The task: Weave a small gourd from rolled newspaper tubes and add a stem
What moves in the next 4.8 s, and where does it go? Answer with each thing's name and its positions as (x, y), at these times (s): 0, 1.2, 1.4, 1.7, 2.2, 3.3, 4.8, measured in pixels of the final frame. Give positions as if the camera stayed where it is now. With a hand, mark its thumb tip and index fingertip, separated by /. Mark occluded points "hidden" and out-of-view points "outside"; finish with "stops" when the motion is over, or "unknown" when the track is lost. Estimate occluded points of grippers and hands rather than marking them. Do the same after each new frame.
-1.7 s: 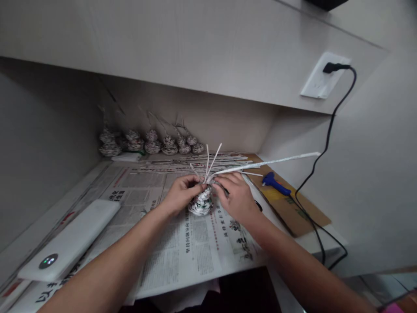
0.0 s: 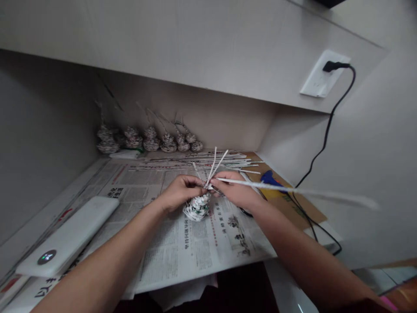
woven newspaper gourd: (197, 205) (197, 204) (197, 203) (196, 201) (197, 193) (199, 201) (198, 184)
long rolled newspaper tube: (290, 190) (266, 168) (261, 169) (252, 167) (248, 157) (203, 153) (186, 131)
left hand: (208, 192)/(208, 188) (208, 189)/(205, 185) (206, 188)/(204, 184) (204, 185)/(203, 184) (204, 184)/(205, 182) (207, 188)/(205, 183) (199, 179)/(200, 179)
right hand: (210, 181)/(210, 188) (209, 187)/(208, 188) (208, 185)/(208, 188) (207, 185)/(205, 187) (205, 182)/(205, 185) (208, 182)/(208, 185) (202, 178)/(201, 180)

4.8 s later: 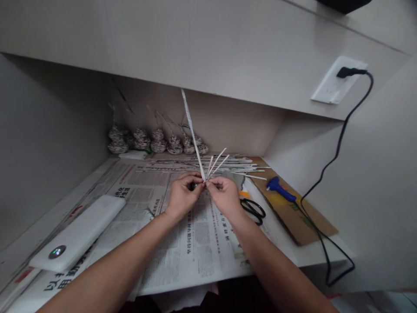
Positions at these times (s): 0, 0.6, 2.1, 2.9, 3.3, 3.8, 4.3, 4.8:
woven newspaper gourd: (203, 188) (208, 193) (207, 202) (206, 205) (205, 206) (206, 206) (206, 202) (204, 202)
long rolled newspaper tube: (193, 135) (182, 243) (268, 245) (268, 158) (269, 160) (263, 155) (255, 156) (288, 184)
left hand: (204, 183)/(206, 183) (206, 185)/(205, 185) (210, 189)/(207, 186) stops

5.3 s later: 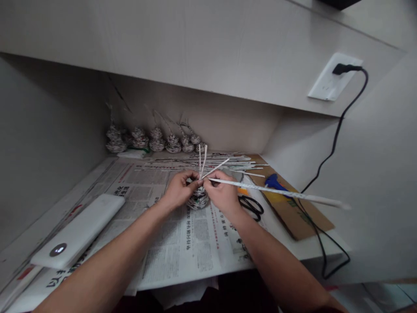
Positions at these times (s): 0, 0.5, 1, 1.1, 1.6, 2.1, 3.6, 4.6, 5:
blue hot glue gun: (275, 183) (275, 183) (275, 183) (275, 183) (275, 183) (275, 183) (275, 183) (277, 184) (283, 179)
long rolled newspaper tube: (277, 191) (270, 174) (256, 178) stops
right hand: (207, 178)/(205, 180) (219, 177)/(221, 179) (208, 178)/(210, 185) (206, 183)/(207, 184) (206, 181)/(205, 183) (206, 178)/(206, 182) (211, 181)/(210, 183) (283, 190)/(291, 188) (280, 182)/(280, 178)

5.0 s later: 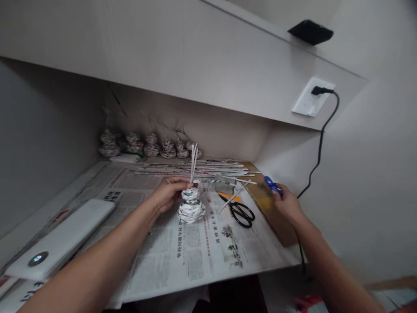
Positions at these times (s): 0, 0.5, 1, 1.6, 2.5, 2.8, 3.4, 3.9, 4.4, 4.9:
woven newspaper gourd: (191, 206) (194, 212) stops
blue hot glue gun: (272, 185) (234, 197) (228, 198) (229, 198) (228, 196) (228, 197) (230, 196) (227, 197) (236, 196) (229, 196)
right hand: (270, 188)/(270, 185) (236, 209)/(229, 216) (230, 211)/(225, 217) (230, 211)/(224, 215) (229, 207)/(222, 213) (229, 209)/(223, 215) (230, 208)/(223, 213) (229, 208)/(224, 216) (238, 208)/(235, 219) (230, 208)/(229, 220)

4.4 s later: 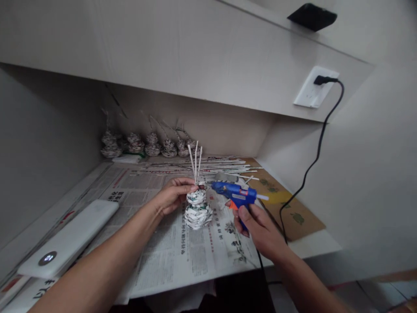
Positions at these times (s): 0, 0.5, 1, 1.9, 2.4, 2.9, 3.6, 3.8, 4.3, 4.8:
woven newspaper gourd: (197, 210) (197, 213) (199, 211) (198, 210) (198, 208) (196, 206) (202, 202) (202, 201) (197, 190) (194, 189)
blue hot glue gun: (238, 194) (231, 194) (259, 184) (278, 193) stops
left hand: (198, 188)/(196, 185) (199, 190)/(197, 186) (200, 190)/(198, 186) (201, 191)/(198, 187) (203, 189)/(200, 185) (202, 187)/(199, 184) (207, 194)/(204, 181) (207, 194)/(203, 180) (203, 191)/(200, 180) (195, 187)/(195, 183)
right hand: (240, 206)/(238, 217) (233, 206)/(232, 218) (257, 192)/(256, 192) (238, 184)/(233, 175) (206, 190)/(202, 189) (201, 187)/(200, 188) (208, 181)/(206, 183) (207, 182)/(206, 182) (205, 182)/(204, 185) (197, 183)/(196, 184)

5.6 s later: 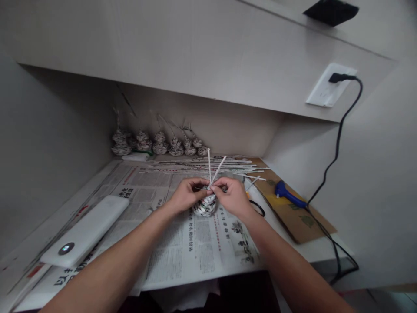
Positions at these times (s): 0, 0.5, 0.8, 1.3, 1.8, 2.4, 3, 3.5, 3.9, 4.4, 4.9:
woven newspaper gourd: (205, 203) (205, 203) (205, 203) (202, 201) (201, 197) (202, 204) (200, 202) (206, 213) (206, 219) (205, 221) (203, 211)
left hand: (213, 193)/(212, 186) (213, 191)/(211, 187) (213, 192)/(209, 180) (211, 189)/(205, 174) (207, 186)/(202, 171) (208, 187)/(203, 174) (206, 186)/(201, 170) (210, 194)/(212, 178) (212, 201)/(217, 184) (213, 202)/(218, 183) (208, 192)/(209, 179)
right hand: (213, 186)/(211, 187) (212, 186)/(212, 189) (214, 186)/(212, 188) (213, 186)/(212, 188) (209, 183)/(208, 185) (209, 185)/(208, 185) (207, 187)/(205, 186) (213, 181)/(211, 174) (214, 179)/(212, 180) (221, 177)/(220, 183) (259, 185)/(255, 186)

